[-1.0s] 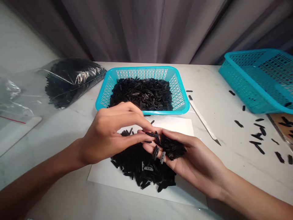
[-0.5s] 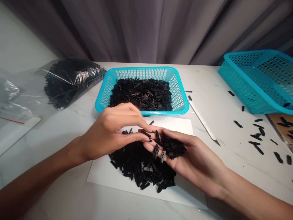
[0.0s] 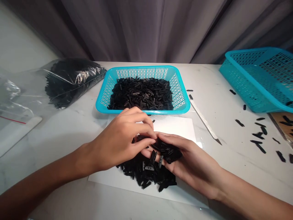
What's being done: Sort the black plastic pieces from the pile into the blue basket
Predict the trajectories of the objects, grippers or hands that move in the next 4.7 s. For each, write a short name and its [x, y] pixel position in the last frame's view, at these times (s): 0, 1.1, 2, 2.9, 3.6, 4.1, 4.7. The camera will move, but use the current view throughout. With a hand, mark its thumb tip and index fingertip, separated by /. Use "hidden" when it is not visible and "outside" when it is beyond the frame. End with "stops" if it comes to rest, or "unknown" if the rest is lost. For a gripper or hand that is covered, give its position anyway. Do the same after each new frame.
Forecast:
handful of black plastic pieces: [167, 152] [170, 148] [167, 147] [171, 137] [171, 139] [171, 141] [171, 142]
left hand: [154, 137]/[155, 141] [148, 126]/[153, 124] [155, 117]/[154, 117] [159, 142]/[160, 136] [161, 130]/[163, 131] [154, 124]/[157, 123] [157, 121]/[158, 117]
right hand: [155, 135]/[152, 134] [158, 133]/[146, 130] [156, 131]/[145, 129] [162, 123]/[159, 120] [162, 125]/[158, 121] [158, 126]/[157, 122] [158, 125]/[156, 122]

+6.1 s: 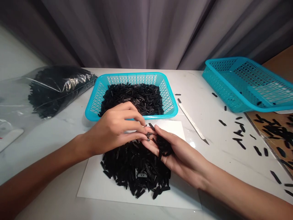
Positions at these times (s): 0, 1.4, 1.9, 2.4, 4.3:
left hand: [148, 134]/[149, 133] [146, 130]/[148, 128] [145, 129]/[146, 129] [149, 141]/[153, 134] [151, 129]/[159, 131]
right hand: [152, 126]/[148, 128] [149, 130]/[142, 132] [151, 129]/[144, 130] [152, 130]/[151, 131] unknown

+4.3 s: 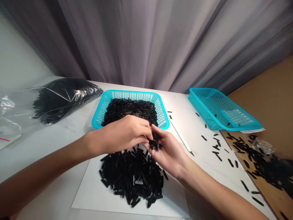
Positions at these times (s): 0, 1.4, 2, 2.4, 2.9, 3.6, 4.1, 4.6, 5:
left hand: [149, 139]/[155, 141] [151, 135]/[154, 137] [149, 135]/[148, 138] [149, 136]/[149, 140] [150, 137]/[150, 139] [152, 138]/[152, 140] [151, 139]/[153, 141] [149, 136]/[152, 139] [154, 139]/[153, 136]

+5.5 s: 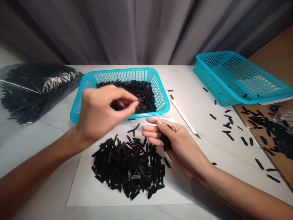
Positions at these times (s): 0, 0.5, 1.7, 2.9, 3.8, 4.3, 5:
white-handled craft knife: [185, 119] [185, 119] [185, 119] [275, 82] [241, 160] [244, 164] [248, 170]
handful of black plastic pieces: [165, 140] [181, 122] hidden hidden hidden hidden hidden
single black plastic piece: hidden [150, 121] [150, 120] [153, 120] [157, 126] [157, 120] [156, 119]
left hand: [135, 103]/[138, 106] [148, 122]/[147, 123] [152, 124]/[149, 118] [151, 118]/[154, 118] [156, 123]/[161, 123] [154, 120]/[157, 121] [151, 119]/[152, 118]
right hand: [153, 117]/[147, 121] [157, 113]/[156, 122] [172, 127]/[166, 125] [207, 113]/[224, 112] [169, 139]/[174, 142] unknown

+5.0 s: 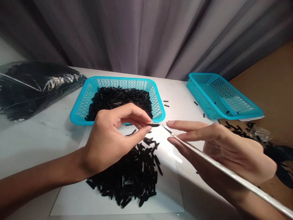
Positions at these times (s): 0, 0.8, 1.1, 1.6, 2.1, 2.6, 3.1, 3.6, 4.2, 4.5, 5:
white-handled craft knife: [222, 168] [222, 165] [221, 164] [225, 148] [226, 134] [225, 145] [219, 129] [223, 135] [225, 144] [221, 133] [207, 128]
single black plastic piece: [154, 125] [155, 129] [155, 129] [154, 133] stops
left hand: [150, 125]/[150, 124] [152, 129]/[151, 127] [152, 129]/[151, 127] [152, 132]/[146, 133] [153, 127]/[141, 123] [154, 129]/[142, 127] [153, 130]/[139, 127] [153, 128]/[138, 125] stops
right hand: [170, 143]/[175, 142] [165, 145]/[175, 145] [165, 144]/[174, 143] [162, 140]/[171, 140] [164, 133]/[172, 136] [163, 137]/[174, 140] [161, 132]/[170, 138] [164, 132]/[172, 136] [161, 135]/[171, 139] [162, 131]/[171, 138] [164, 131]/[170, 137]

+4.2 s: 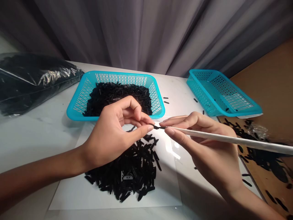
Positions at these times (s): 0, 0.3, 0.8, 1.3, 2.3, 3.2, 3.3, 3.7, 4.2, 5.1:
white-handled craft knife: [227, 139] [223, 128] [208, 124] [227, 131] [183, 137] [172, 136] stops
pile of black plastic pieces: [124, 170] [124, 170] [124, 170] [124, 170] [124, 170] [119, 174] [117, 176] [115, 158] [122, 193] [94, 210]
left hand: [154, 125]/[137, 122] [154, 124]/[137, 122] [153, 124]/[136, 120] [154, 123]/[137, 120] [118, 97]/[118, 99] [112, 207]/[126, 140] [119, 206]/[133, 137] [128, 173]/[134, 125] [130, 159]/[135, 128] outside/[127, 129]
right hand: [162, 131]/[171, 134] [163, 127]/[171, 134] [164, 126]/[171, 133] [169, 125]/[183, 132] [179, 117]/[173, 118] [132, 206]/[129, 140] [128, 207]/[126, 141] [135, 167]/[132, 135] [136, 170]/[134, 138] [111, 205]/[116, 136]

